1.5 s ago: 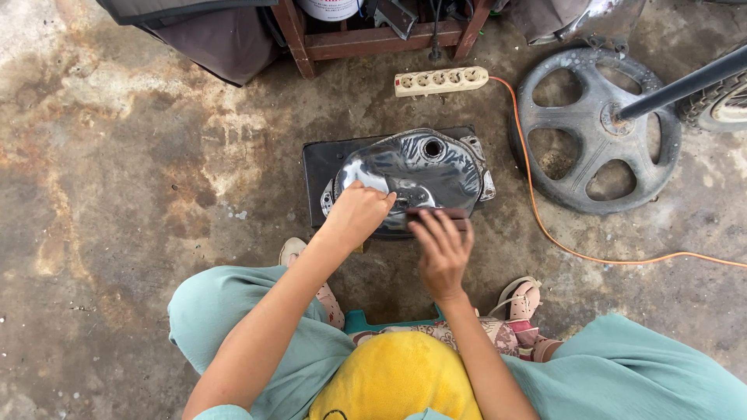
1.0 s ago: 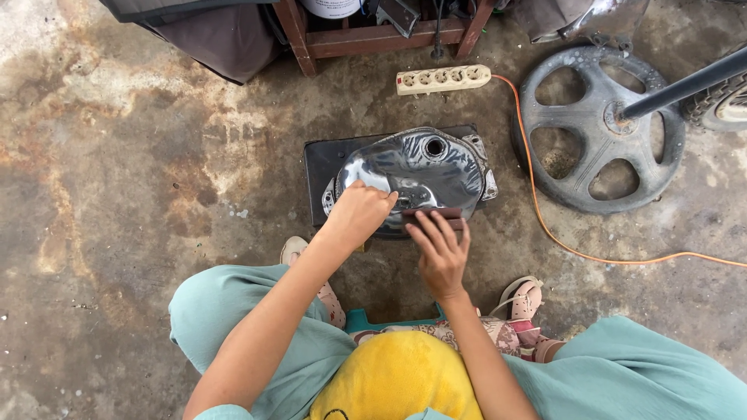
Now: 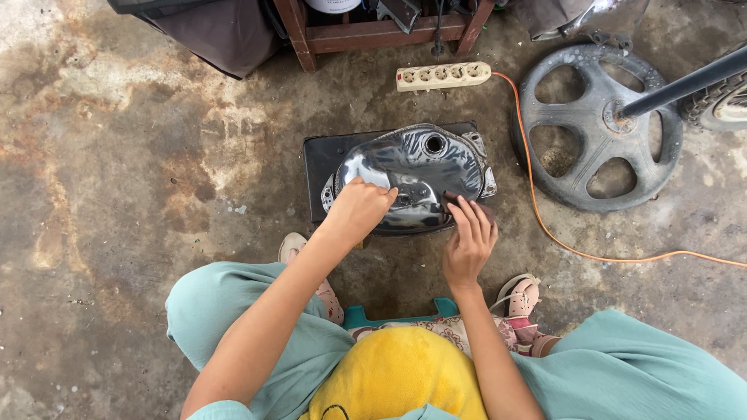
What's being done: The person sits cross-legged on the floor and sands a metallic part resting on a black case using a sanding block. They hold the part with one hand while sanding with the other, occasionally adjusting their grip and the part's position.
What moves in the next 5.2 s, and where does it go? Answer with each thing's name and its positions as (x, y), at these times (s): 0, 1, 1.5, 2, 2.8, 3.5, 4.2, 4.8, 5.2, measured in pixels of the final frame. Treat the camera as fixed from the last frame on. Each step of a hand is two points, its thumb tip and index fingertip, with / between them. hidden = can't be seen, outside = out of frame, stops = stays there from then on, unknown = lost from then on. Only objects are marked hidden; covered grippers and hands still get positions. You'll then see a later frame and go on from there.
brown sanding block: (468, 209) (438, 212) (426, 218) (435, 213) (422, 216) (460, 207) (430, 214) (471, 208) (466, 208)
right hand: (455, 222)/(442, 207) (429, 229)/(415, 218) (422, 233)/(406, 222) (427, 230)/(414, 219) (424, 230)/(405, 220) (446, 222)/(432, 208) (426, 231)/(408, 222) (457, 221)/(443, 207) (454, 219)/(439, 207)

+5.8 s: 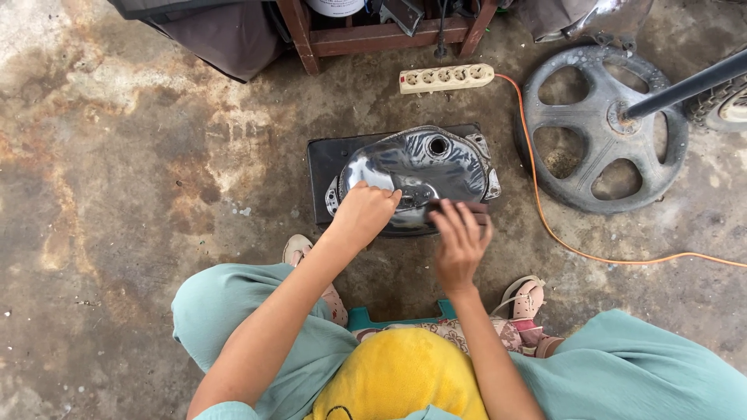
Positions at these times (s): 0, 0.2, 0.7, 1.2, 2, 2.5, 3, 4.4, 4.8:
brown sanding block: (458, 211) (435, 214) (441, 213) (441, 215) (439, 223) (440, 223) (437, 226) (429, 217) (422, 222)
left hand: (385, 197)/(393, 195) (385, 197)/(393, 195) (384, 196)/(392, 194) (381, 196)/(396, 193) (379, 196)/(386, 201) (381, 203)/(381, 204) (377, 212)/(384, 204) (381, 200)/(377, 200) (378, 197)/(376, 202)
right hand: (445, 225)/(432, 212) (426, 230)/(410, 220) (431, 227)/(417, 216) (431, 229)/(416, 217) (431, 237)/(413, 226) (427, 238)/(414, 226) (426, 239)/(420, 225) (427, 234)/(411, 226) (423, 237)/(407, 230)

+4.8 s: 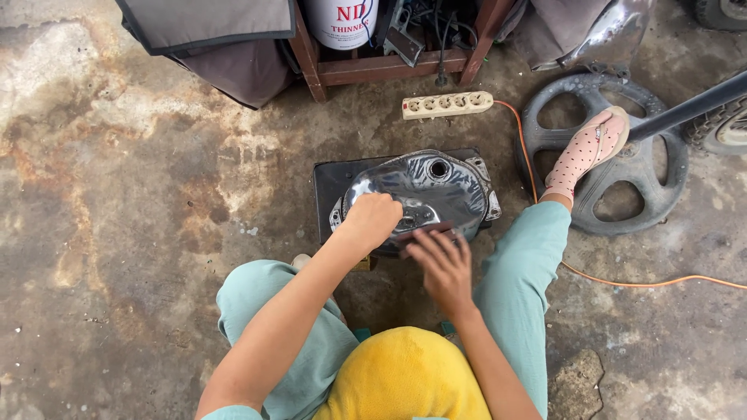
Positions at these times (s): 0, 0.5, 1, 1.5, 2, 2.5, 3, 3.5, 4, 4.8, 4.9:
brown sanding block: (425, 236) (457, 222) (438, 236) (434, 232) (457, 223) (426, 234) (451, 224) (449, 228) (430, 234) (452, 224) (457, 225)
right hand: (427, 251)/(411, 244) (448, 238)/(436, 227) (437, 248)/(424, 240) (432, 247)/(418, 238) (448, 238)/(437, 227) (428, 249)/(414, 242) (442, 238)/(431, 229) (445, 241)/(433, 231) (430, 246)/(416, 239) (444, 240)/(433, 230) (449, 239)/(440, 228)

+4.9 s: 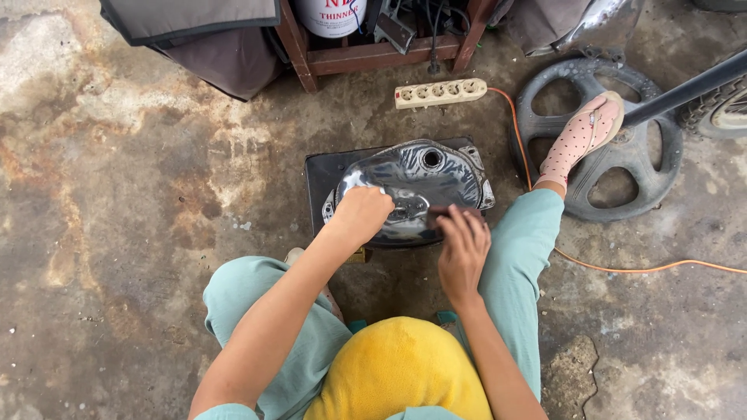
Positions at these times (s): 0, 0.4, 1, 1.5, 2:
brown sanding block: (454, 216) (444, 224) (454, 214) (439, 227) (441, 223)
right hand: (446, 230)/(436, 219) (440, 236)/(427, 227) (444, 230)/(434, 220) (437, 239)/(425, 230) (436, 237)/(425, 228)

